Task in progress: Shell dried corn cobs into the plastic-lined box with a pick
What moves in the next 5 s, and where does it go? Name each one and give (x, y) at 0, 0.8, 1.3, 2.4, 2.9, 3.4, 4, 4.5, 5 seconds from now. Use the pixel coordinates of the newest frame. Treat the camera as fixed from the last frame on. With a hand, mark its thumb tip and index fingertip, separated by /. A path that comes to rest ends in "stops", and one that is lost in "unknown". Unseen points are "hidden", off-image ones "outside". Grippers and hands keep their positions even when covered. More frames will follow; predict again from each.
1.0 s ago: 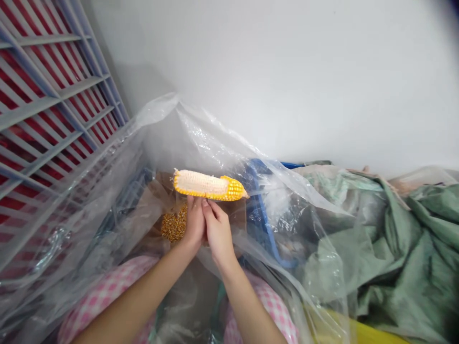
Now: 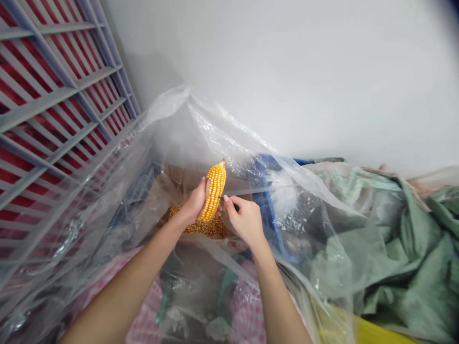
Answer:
partly shelled corn cob: (214, 191) (216, 194) (204, 187) (218, 194) (219, 198) (218, 189) (216, 191) (217, 193) (218, 199)
thin metal pick: (222, 197) (225, 191) (218, 204) (231, 194) (231, 198) (230, 192) (228, 195) (225, 202) (232, 196)
left hand: (207, 177)/(223, 189) (204, 175)/(221, 181) (187, 162)/(208, 173) (218, 203)/(221, 190) (222, 189)/(220, 202) (215, 181)/(211, 195) (211, 184)/(210, 197) (213, 184)/(207, 198) (215, 190)/(221, 202)
right hand: (226, 197)/(225, 212) (233, 195)/(231, 208) (227, 204)/(223, 215) (236, 198)/(236, 205) (232, 203)/(230, 206) (232, 195)/(229, 201) (229, 201)/(226, 204) (230, 202)/(224, 209) (233, 198)/(229, 211)

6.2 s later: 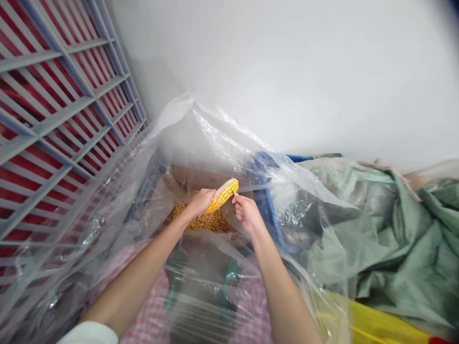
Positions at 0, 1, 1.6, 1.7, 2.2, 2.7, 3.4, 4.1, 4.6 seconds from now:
partly shelled corn cob: (220, 197) (219, 189) (222, 193) (222, 190) (221, 188) (222, 193) (218, 187) (223, 191) (218, 186)
left hand: (217, 190)/(218, 200) (214, 182)/(210, 193) (217, 187)/(217, 197) (216, 185)/(215, 195) (216, 182)/(211, 192) (216, 186)/(212, 197) (214, 181)/(215, 190) (219, 185)/(213, 195) (212, 179)/(220, 186)

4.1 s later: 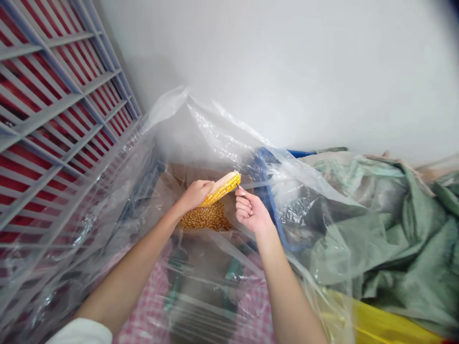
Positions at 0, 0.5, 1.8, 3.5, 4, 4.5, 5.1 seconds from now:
thin metal pick: (238, 185) (237, 181) (233, 187) (231, 188) (227, 190) (223, 187) (222, 185)
left hand: (215, 184)/(209, 193) (209, 177)/(217, 185) (211, 179)/(213, 190) (212, 181)/(221, 189) (214, 184)/(216, 193) (213, 188)/(224, 194) (213, 194)/(223, 196)
right hand: (239, 189)/(239, 199) (240, 187)/(238, 197) (236, 192)/(239, 198) (237, 194)/(238, 200) (228, 192)/(226, 202) (224, 190)/(224, 204) (224, 191)/(222, 202)

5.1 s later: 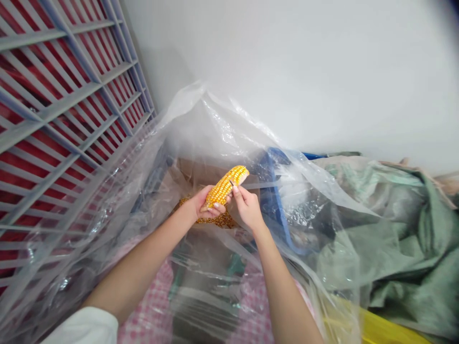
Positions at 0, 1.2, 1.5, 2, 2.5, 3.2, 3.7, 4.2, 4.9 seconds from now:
partly shelled corn cob: (227, 187) (231, 188) (228, 188) (227, 184) (232, 190) (226, 184) (230, 194) (227, 186) (233, 194)
thin metal pick: (232, 183) (245, 180) (243, 179) (250, 175) (249, 179) (254, 175) (248, 191) (251, 178) (250, 187)
left hand: (222, 191)/(232, 193) (225, 187)/(236, 195) (225, 193)/(232, 197) (220, 180)/(230, 188) (227, 187)/(234, 196) (219, 178)/(226, 188) (224, 189)/(219, 198) (221, 183)/(230, 194) (225, 189)/(221, 198)
right hand: (235, 189)/(232, 200) (248, 184)/(246, 200) (246, 185)/(244, 198) (253, 182)/(253, 197) (251, 183)/(249, 199) (257, 183)/(260, 199) (252, 192)/(253, 204) (257, 182)/(256, 198) (253, 190)/(254, 202)

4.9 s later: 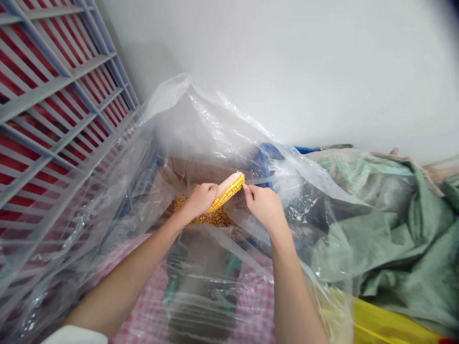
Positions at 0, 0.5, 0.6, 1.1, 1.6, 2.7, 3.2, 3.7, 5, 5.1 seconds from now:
partly shelled corn cob: (225, 192) (224, 193) (224, 190) (220, 186) (224, 190) (218, 182) (222, 186) stops
thin metal pick: (242, 184) (244, 178) (244, 175) (238, 180) (242, 177) (240, 178) (231, 186) (227, 181) stops
left hand: (217, 187)/(213, 197) (220, 191)/(228, 199) (221, 191)/(229, 198) (213, 181)/(213, 192) (221, 190)/(233, 196) (210, 181)/(218, 186) (215, 185)/(216, 194) (215, 187)/(228, 191) (214, 186)/(222, 188) (217, 189)/(225, 192)
right hand: (245, 187)/(247, 200) (245, 181)/(243, 194) (247, 180)/(242, 193) (241, 183)/(246, 201) (245, 180)/(238, 193) (242, 181)/(239, 199) (232, 187)/(231, 203) (229, 184)/(227, 196) stops

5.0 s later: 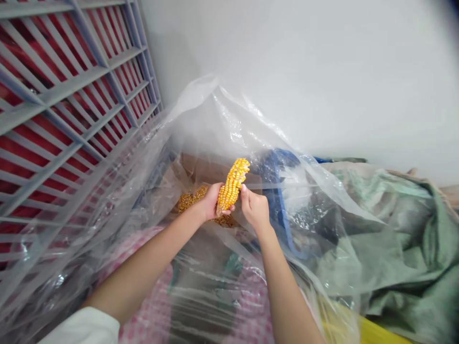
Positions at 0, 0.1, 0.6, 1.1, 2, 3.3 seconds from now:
partly shelled corn cob: (233, 185) (232, 187) (239, 194) (232, 178) (235, 186) (233, 181)
left hand: (227, 187)/(235, 190) (230, 189)/(238, 193) (241, 200)/(247, 205) (221, 179)/(230, 182) (231, 187)/(240, 194) (225, 176)/(230, 184)
right hand: (241, 190)/(238, 199) (243, 190)/(241, 200) (248, 191)/(250, 207) (247, 188)/(247, 200) (243, 188)/(239, 202) (253, 187)/(255, 207)

